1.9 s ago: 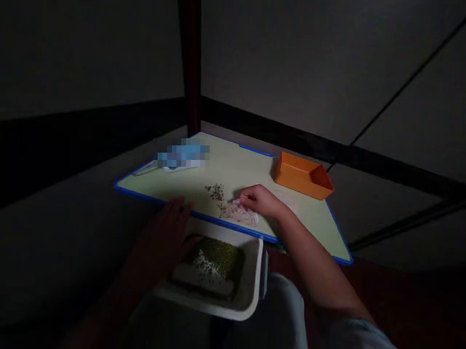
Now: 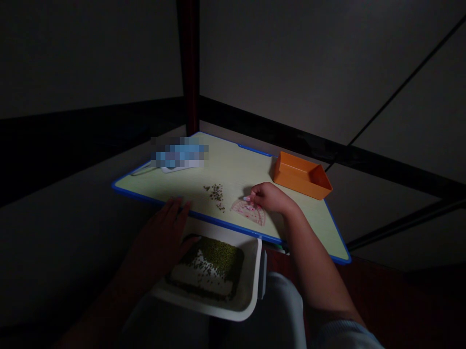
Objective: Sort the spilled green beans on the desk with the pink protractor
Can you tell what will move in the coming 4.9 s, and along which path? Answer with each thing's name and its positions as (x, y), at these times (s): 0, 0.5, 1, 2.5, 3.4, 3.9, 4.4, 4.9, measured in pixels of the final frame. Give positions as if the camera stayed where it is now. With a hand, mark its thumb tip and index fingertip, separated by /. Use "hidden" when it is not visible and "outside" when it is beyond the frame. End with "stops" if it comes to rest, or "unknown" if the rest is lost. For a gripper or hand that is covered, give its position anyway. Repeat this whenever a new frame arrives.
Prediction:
pink protractor: (249, 211) (248, 212) (242, 216) (239, 217) (247, 207) (242, 214) (243, 208) (248, 204)
right hand: (247, 200)/(254, 206) (245, 201)/(252, 207) (239, 206)/(246, 212) (237, 205)/(244, 212) (244, 197)/(252, 203) (241, 201)/(248, 208) (241, 196)/(248, 203) (248, 191)/(253, 196)

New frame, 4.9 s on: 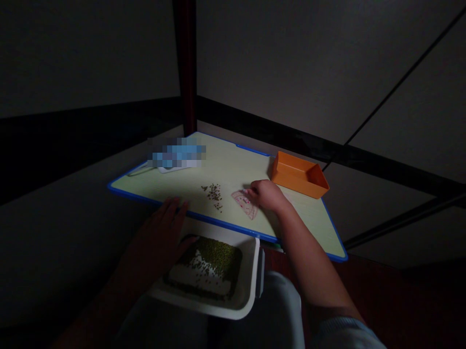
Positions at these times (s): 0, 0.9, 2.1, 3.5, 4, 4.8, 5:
pink protractor: (245, 204) (252, 197) (206, 184) (217, 184) (223, 194) (251, 195) (262, 199)
loose green beans: (214, 195) (214, 195) (212, 195) (222, 205) stops
right hand: (246, 191)/(251, 196) (256, 186)/(260, 190) (209, 177)/(207, 175) (220, 178)/(221, 175) (223, 186)/(223, 184) (255, 186)/(257, 187) (263, 187)/(265, 192)

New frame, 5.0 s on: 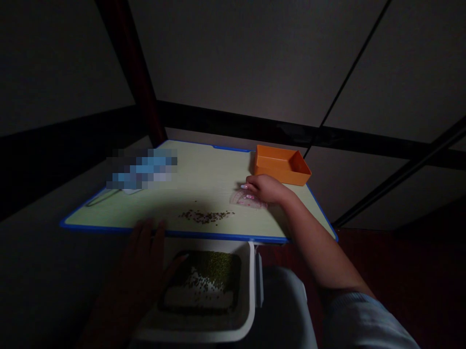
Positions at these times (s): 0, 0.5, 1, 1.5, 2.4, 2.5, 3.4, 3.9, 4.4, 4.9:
pink protractor: (247, 200) (246, 204) (254, 209) (254, 209) (252, 214) (251, 216) (247, 220) (239, 218) (235, 223) (254, 213)
right hand: (244, 187)/(248, 191) (244, 193)/(245, 195) (251, 198)/(255, 202) (253, 198)/(253, 203) (253, 202)/(252, 209) (249, 203)/(251, 210) (244, 207)/(247, 216) (235, 204)/(239, 211) (229, 209)/(232, 215) (253, 200)/(256, 205)

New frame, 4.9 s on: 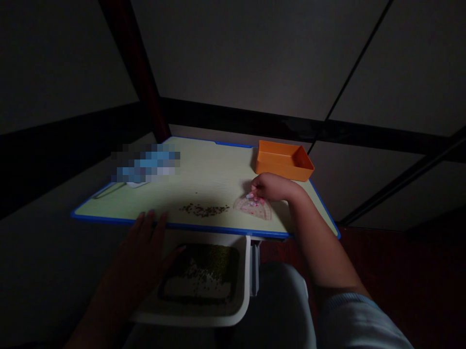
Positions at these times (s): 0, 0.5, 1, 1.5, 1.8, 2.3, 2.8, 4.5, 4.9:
pink protractor: (253, 207) (247, 208) (251, 205) (249, 204) (246, 204) (248, 190) (231, 187) (240, 200) (262, 204)
right hand: (252, 195)/(254, 200) (248, 197)/(251, 202) (251, 192)/(254, 198) (248, 192)/(251, 198) (245, 193)/(249, 198) (249, 180)/(253, 183) (234, 178)/(236, 180) (237, 189)/(240, 194) (259, 193)/(258, 197)

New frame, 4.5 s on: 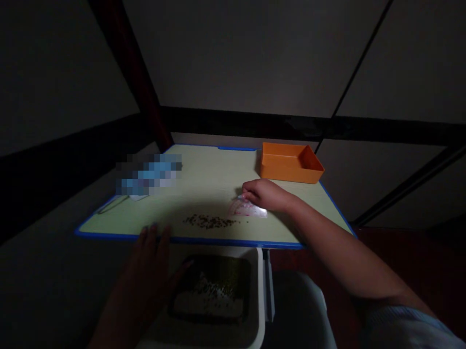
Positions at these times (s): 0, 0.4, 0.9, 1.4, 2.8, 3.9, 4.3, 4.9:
pink protractor: (248, 207) (271, 211) (263, 224) (263, 231) (261, 217) (259, 225) (257, 220) (259, 215)
right hand: (244, 196)/(246, 201) (267, 199)/(267, 204) (260, 214)/(264, 216) (257, 221)/(264, 224) (255, 207)/(260, 210) (253, 215)/(259, 217) (252, 209)/(260, 211) (255, 203)/(260, 207)

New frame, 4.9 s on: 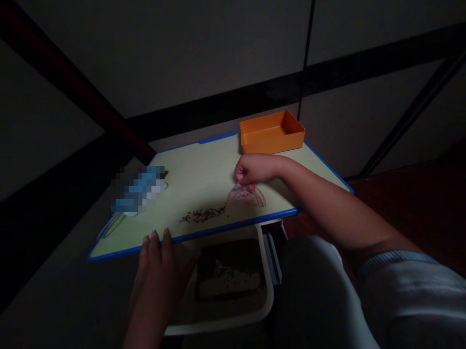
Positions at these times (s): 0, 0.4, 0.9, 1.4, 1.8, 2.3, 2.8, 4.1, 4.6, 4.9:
pink protractor: (246, 197) (244, 203) (244, 198) (245, 195) (247, 195) (245, 192) (246, 194) (238, 192) (241, 197) (243, 198)
right hand: (239, 187)/(246, 190) (236, 194)/(244, 194) (239, 189)/(245, 190) (239, 185)/(245, 188) (239, 185)/(246, 187) (242, 181)/(246, 184) (240, 185)/(246, 187) (230, 182)/(234, 185) (232, 187)/(237, 190) (234, 189)/(240, 192)

